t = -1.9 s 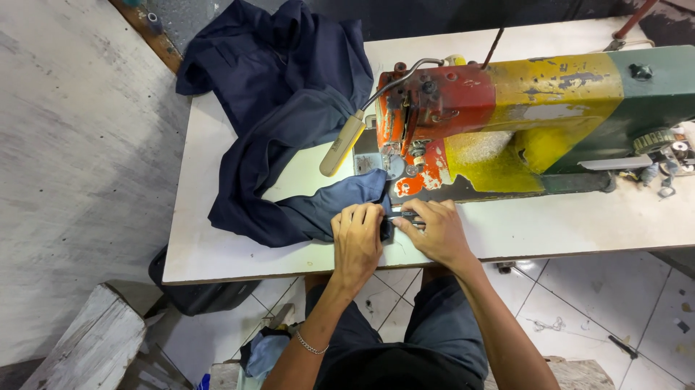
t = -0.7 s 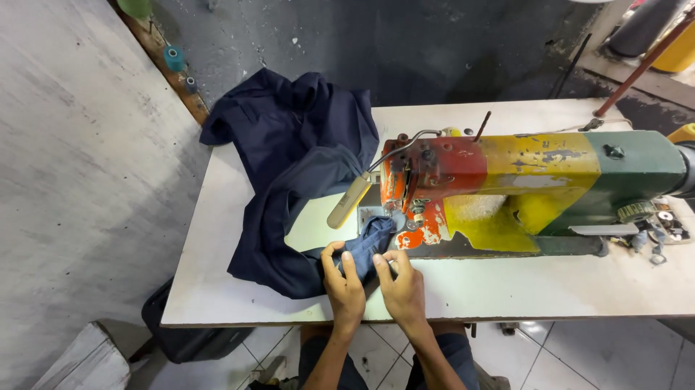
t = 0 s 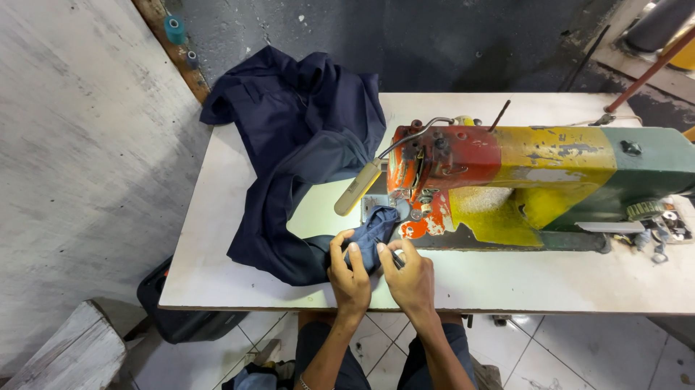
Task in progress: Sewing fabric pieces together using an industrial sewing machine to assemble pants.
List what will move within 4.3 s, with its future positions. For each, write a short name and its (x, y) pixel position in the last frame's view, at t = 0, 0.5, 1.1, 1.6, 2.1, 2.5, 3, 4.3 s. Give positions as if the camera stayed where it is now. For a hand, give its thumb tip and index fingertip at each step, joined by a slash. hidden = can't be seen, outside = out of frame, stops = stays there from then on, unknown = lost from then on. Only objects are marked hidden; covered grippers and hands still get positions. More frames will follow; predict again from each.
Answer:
navy blue pants: (293, 157) (294, 159) (297, 157) (297, 156) (301, 155) (303, 154) (302, 154) (238, 290)
black thread snips: (396, 259) (396, 263) (398, 254) (394, 252) (400, 253) (405, 260) (399, 253) (521, 250)
left hand: (351, 246)/(353, 234) (341, 246)/(352, 235) (349, 244)/(354, 238) (343, 246)/(354, 238) (340, 246)/(352, 237) (341, 248)/(352, 238) (364, 251)/(366, 235) (221, 266)/(187, 249)
right hand: (382, 246)/(387, 258) (371, 254)/(372, 259) (386, 253)/(392, 252) (382, 251)/(385, 248) (386, 248)/(390, 248) (385, 259)/(385, 265) (384, 251)/(390, 240) (285, 341)/(279, 329)

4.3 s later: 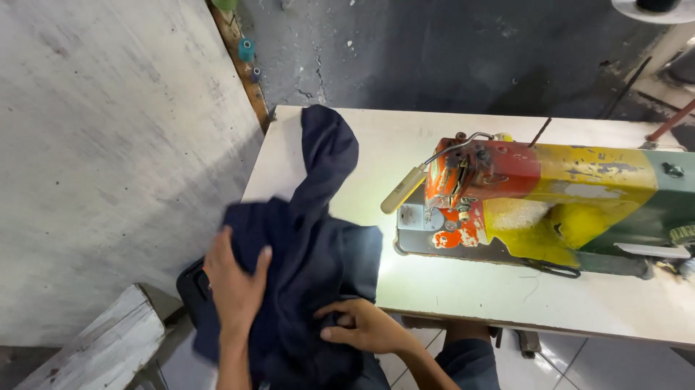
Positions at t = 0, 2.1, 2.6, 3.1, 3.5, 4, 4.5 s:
navy blue pants: (299, 271) outside outside outside stops
light blue jersey garment: (279, 385) (279, 385) (279, 385) outside (308, 201) (355, 223) (335, 256)
left hand: (271, 257)/(242, 240) outside outside outside/(209, 384) (238, 107)/(193, 87) (406, 240)/(419, 218) (342, 255)/(338, 250)
right hand: (324, 332)/(317, 321) outside (519, 389)/(527, 380) outside/(400, 372) (320, 313)/(327, 295) (428, 241)/(422, 242) (415, 299)/(414, 295)

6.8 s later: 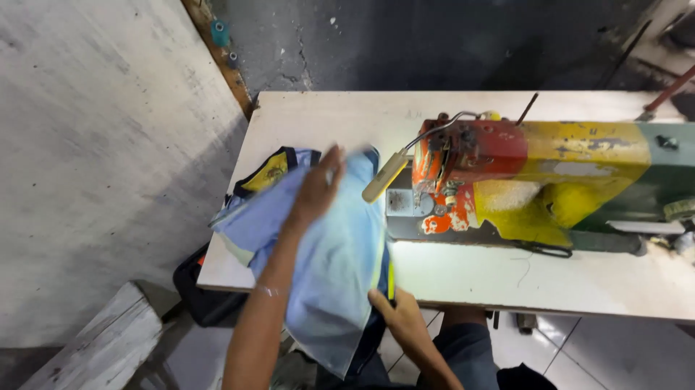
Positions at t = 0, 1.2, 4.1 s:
light blue jersey garment: (320, 249) (324, 210) (292, 379)
left hand: (334, 166)/(338, 146) (378, 179)/(374, 155) (267, 288)/(251, 266)
right hand: (370, 290)/(382, 305) (384, 297)/(390, 285) outside

